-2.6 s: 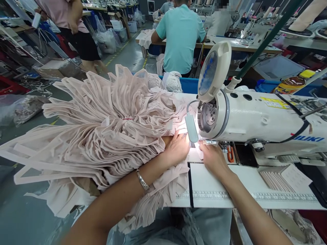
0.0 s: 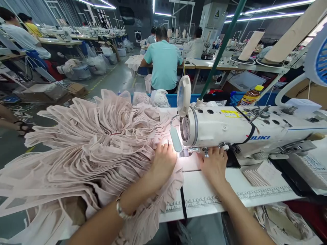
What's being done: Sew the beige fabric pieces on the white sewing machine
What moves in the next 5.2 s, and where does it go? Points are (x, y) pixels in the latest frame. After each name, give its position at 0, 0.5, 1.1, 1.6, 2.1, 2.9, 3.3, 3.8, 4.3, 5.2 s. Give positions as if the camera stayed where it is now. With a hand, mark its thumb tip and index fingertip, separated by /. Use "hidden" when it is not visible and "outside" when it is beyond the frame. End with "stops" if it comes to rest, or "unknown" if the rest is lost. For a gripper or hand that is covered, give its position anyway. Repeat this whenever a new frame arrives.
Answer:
beige mesh garment piece: hidden (169, 165) (169, 164) (168, 160) (168, 162) (166, 159) (165, 158) (164, 156) (166, 159) (168, 159)
small beige fabric patch: (269, 172) (269, 172) (269, 172) (269, 172) (269, 172) (267, 169) (232, 165) (189, 162) (186, 161) (186, 161)
left hand: (171, 155)/(173, 159) (171, 182)/(169, 177) (157, 189)/(161, 188) (169, 175)/(170, 179) (176, 177)/(176, 175) (173, 168)/(177, 169) (173, 170)/(182, 166) (172, 167)/(181, 163) (179, 169)/(183, 163) (180, 170)/(185, 164)
right hand: (199, 152)/(205, 150) (187, 162)/(183, 160) (183, 166)/(188, 168) (188, 170)/(189, 169) (188, 180)/(184, 182) (260, 172)/(263, 173) (241, 168)/(238, 169) (193, 159)/(191, 156) (190, 157)/(189, 159) (188, 158)/(187, 160)

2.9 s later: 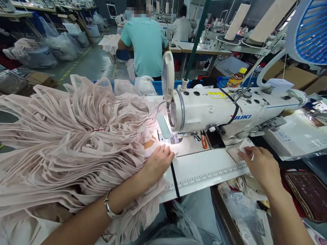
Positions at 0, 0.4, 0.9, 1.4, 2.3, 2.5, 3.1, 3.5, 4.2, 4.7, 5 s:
beige mesh garment piece: (156, 148) (155, 147) (154, 145) (156, 148) (158, 147) (157, 147) (159, 146) (159, 145) (159, 143) (158, 142) (157, 136)
small beige fabric patch: (246, 146) (218, 145) (178, 148) (175, 148) (175, 147) (174, 148) (178, 147) (178, 147) (178, 146) (178, 145) (173, 145)
left hand: (163, 155)/(167, 156) (164, 157)/(173, 152) (163, 155)/(171, 150) (169, 155)/(174, 149) (171, 156)/(175, 150) (168, 153)/(172, 150) (175, 152)/(177, 147) (175, 151)/(177, 147) (173, 149)/(176, 145) (173, 148)/(175, 144) (163, 145)/(165, 150)
right hand: (241, 149)/(244, 150) (225, 147)/(223, 149) (183, 145)/(181, 142) (180, 143)/(179, 145) (178, 144)/(177, 146) (177, 147)/(173, 147) (184, 144)/(174, 140) (185, 144)/(174, 140) (184, 142)/(175, 141) (185, 143)/(175, 141) (185, 145)/(174, 144)

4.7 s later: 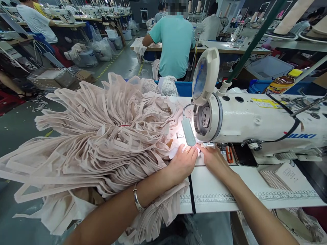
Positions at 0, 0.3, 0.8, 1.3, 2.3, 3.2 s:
beige mesh garment piece: (177, 146) (176, 139) (177, 142) (177, 143) (176, 139) (178, 136)
small beige fabric patch: (199, 154) (194, 153) (195, 153) (196, 154) (194, 153) (192, 151)
left hand: (193, 156)/(195, 151) (183, 150)/(184, 156) (186, 152)/(188, 153) (187, 154)/(188, 158) (182, 156)/(190, 155) (184, 150)/(184, 154)
right hand: (206, 152)/(194, 148) (206, 154)/(193, 151) (206, 153)/(195, 150) (207, 153)/(197, 155) (204, 156)/(193, 156) (207, 155)/(193, 147)

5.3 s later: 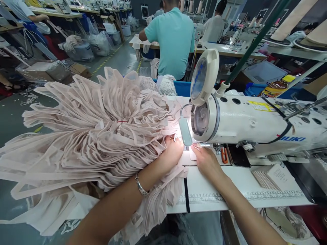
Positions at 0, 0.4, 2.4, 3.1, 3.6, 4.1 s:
beige mesh garment piece: hidden hidden (175, 161) (172, 152) (173, 146) (173, 150)
small beige fabric patch: (281, 177) (281, 177) (222, 179) (203, 155) (190, 156) (193, 157)
right hand: (202, 154)/(190, 146) (201, 154)/(190, 145) (225, 167)/(221, 168) (201, 156)/(204, 161) (193, 151)/(197, 156) (194, 150)/(195, 154)

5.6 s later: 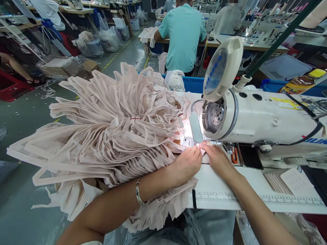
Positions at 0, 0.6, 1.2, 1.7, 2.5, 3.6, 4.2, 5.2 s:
beige mesh garment piece: (182, 148) (181, 147) (180, 146) (181, 136) (181, 138) (182, 138) (181, 135) (184, 130)
small beige fabric patch: (203, 154) (204, 153) (203, 152) (198, 150) (200, 152) (200, 151) stops
left hand: (196, 159)/(200, 152) (195, 157)/(199, 152) (192, 155)/(198, 150) (188, 150)/(191, 151) (193, 152)/(195, 153) (192, 152)/(190, 155) (189, 153)/(191, 154) unknown
right hand: (209, 153)/(197, 145) (211, 153)/(197, 145) (208, 150)/(197, 144) (209, 151)/(199, 147) (212, 152)/(201, 150) (209, 154)/(198, 155) (210, 154)/(198, 154) (211, 152)/(197, 145)

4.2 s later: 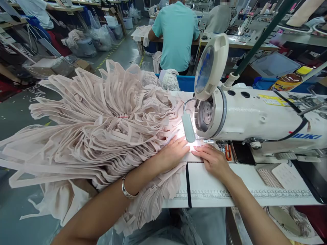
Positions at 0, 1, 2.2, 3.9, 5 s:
beige mesh garment piece: (176, 135) (177, 130) (178, 129) (173, 123) (175, 121)
beige mesh garment piece: hidden hidden hidden (179, 158) (173, 169)
right hand: (204, 152)/(192, 153) (205, 151)/(192, 144) (205, 150)/(194, 143) (202, 147)/(195, 143) (182, 161)/(192, 168)

